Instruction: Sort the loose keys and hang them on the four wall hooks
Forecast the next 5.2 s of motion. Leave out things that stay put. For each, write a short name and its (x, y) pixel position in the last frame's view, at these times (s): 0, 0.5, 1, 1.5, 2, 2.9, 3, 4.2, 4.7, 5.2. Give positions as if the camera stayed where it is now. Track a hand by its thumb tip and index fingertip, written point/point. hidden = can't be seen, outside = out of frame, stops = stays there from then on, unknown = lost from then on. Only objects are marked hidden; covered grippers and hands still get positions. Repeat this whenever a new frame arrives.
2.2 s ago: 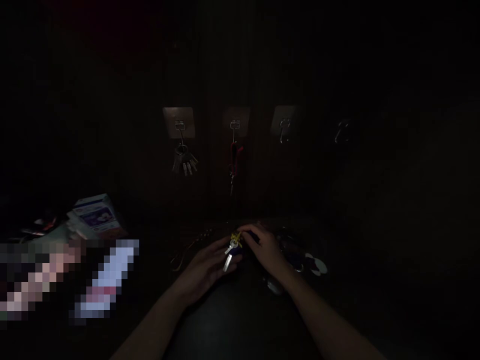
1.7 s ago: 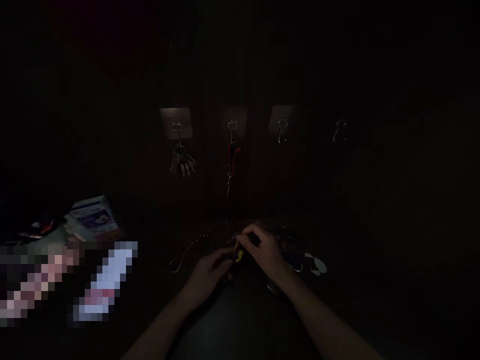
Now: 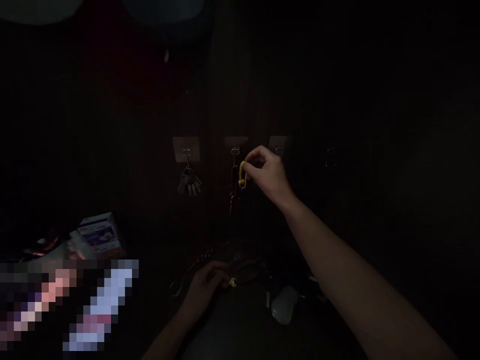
silver key with red cord: hidden hidden hidden hidden hidden (244, 259) (245, 259) (235, 275) (235, 274) (238, 271)
left hand: (225, 270)/(229, 268) (227, 271)/(230, 271) (227, 272)/(230, 272) (227, 272)/(231, 271) (237, 291)/(245, 277) (232, 280)/(233, 297) (231, 279)/(231, 296) (229, 274)/(238, 267) (233, 278)/(239, 271) (234, 284)/(233, 269)
right hand: (244, 164)/(245, 164) (239, 167)/(235, 168) (244, 194)/(234, 181) (260, 228)/(248, 219) (257, 248)/(247, 241) (250, 253)/(245, 250) (250, 254)/(248, 254) (244, 253)/(237, 251) (246, 250)/(243, 249) (247, 255)/(244, 248)

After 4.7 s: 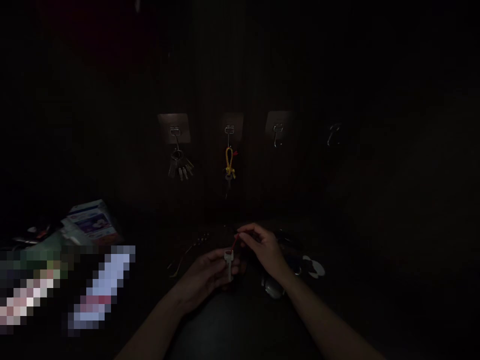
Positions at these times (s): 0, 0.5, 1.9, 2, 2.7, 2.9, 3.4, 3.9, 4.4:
silver key with red cord: (230, 256) (233, 253) (235, 196) (234, 189) (234, 167) (226, 159) (234, 162) (232, 163) (231, 168)
left hand: (227, 260)/(234, 253) (229, 265)/(229, 251) (217, 253)/(220, 247) stops
right hand: (241, 233)/(239, 232) (242, 238)/(239, 231) (239, 181)/(239, 179) (235, 168)/(237, 164) (230, 141)/(228, 141) (233, 135)/(231, 134) (230, 135)/(228, 133) (226, 136)/(225, 134) (234, 137)/(228, 143)

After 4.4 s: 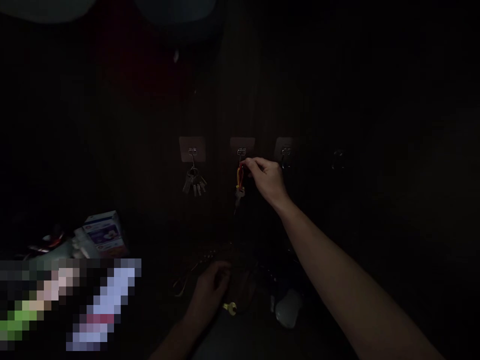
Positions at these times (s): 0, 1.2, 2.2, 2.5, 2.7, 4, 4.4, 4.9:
brass key with reddish-brown strap: (241, 298) (241, 298) (242, 278) (244, 274) (248, 272) (251, 279) (251, 282) (252, 272)
left hand: (227, 273)/(232, 268) (247, 316)/(255, 288) (234, 280)/(238, 273) (233, 282)/(239, 274) (240, 287)/(246, 282) (242, 297)/(252, 290) (245, 300)/(252, 291) (245, 302)/(246, 281)
right hand: (248, 160)/(240, 164) (301, 243)/(293, 243) (254, 279)/(247, 270) (260, 269)/(254, 268) (260, 267)/(256, 263) (267, 254)/(264, 254) (267, 254)/(265, 254) (271, 253)/(268, 250)

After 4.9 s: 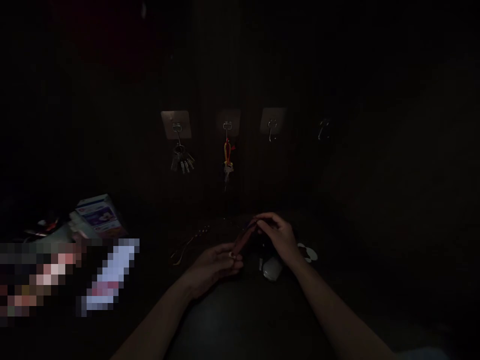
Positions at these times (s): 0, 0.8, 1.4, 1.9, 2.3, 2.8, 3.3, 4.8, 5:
brass key with reddish-brown strap: (243, 239) (241, 232) (236, 212) (234, 163) (227, 163) (227, 164) (231, 161) stops
key with beaded lanyard: (194, 236) (194, 236) (194, 236) (194, 236) (194, 236) (194, 236) (194, 236) (194, 236) (191, 225)
left hand: (235, 261)/(237, 246) (223, 242)/(227, 241) (225, 238)/(225, 237) (225, 237)/(225, 238) (225, 239)/(226, 240) (226, 241)/(228, 241) (221, 234)/(223, 235) (212, 240)/(214, 232) (206, 239)/(206, 228)
right hand: (258, 220)/(257, 219) (262, 219)/(259, 218) (248, 187)/(246, 184) (229, 141)/(226, 135) (230, 135)/(223, 131) (233, 149)/(225, 139) (243, 166)/(242, 143) (267, 225)/(260, 226) (265, 228)/(261, 230)

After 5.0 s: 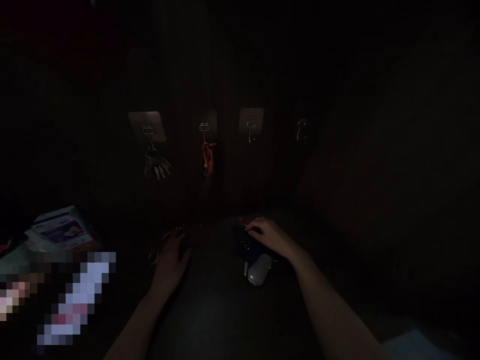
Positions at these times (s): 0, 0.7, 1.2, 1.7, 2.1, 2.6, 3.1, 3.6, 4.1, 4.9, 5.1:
key with beaded lanyard: (172, 234) (161, 234) (170, 242) (207, 266) (218, 244) (223, 229) (227, 225) stops
left hand: (188, 248)/(188, 235) (163, 242)/(150, 229) (176, 245)/(175, 237) (207, 246)/(211, 244) (200, 246)/(206, 235) (200, 240)/(215, 248) (204, 257)/(215, 246) (211, 258)/(212, 252) (208, 251)/(215, 253) (206, 251)/(209, 250) (203, 248)/(206, 241)
right hand: (249, 231)/(245, 233) (246, 230)/(238, 229) (242, 232)/(235, 230) (219, 245)/(218, 251) (216, 249)/(210, 244) (223, 231)/(220, 226) (228, 226)/(226, 221) (229, 225)/(227, 220) (229, 226)/(226, 221) (228, 227)/(225, 217) (230, 228)/(225, 216)

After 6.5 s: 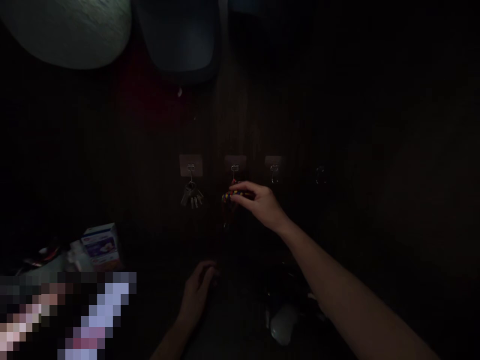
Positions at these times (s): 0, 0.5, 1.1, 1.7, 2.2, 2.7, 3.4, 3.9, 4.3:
key with beaded lanyard: (229, 197) (240, 178) (237, 197) stops
bunch of blue-corded keys with fobs: (283, 302) (283, 302) (283, 302) (283, 302) (283, 302) (283, 302) (288, 302) (254, 326) (248, 314)
left hand: (214, 267)/(216, 267) (215, 267)/(218, 268) (217, 268)/(220, 272) (215, 267)/(219, 272) (213, 268)/(218, 272) (212, 267)/(216, 271) (215, 270)/(219, 274) (252, 333)/(257, 311) (250, 348)/(256, 322)
right hand: (232, 196)/(228, 189) (249, 173)/(250, 172) (240, 209)/(238, 215) (240, 247)/(235, 242) (281, 255)/(275, 253) (301, 263)/(295, 261) (272, 268)/(269, 259) (239, 269)/(235, 263) (258, 261)/(251, 256)

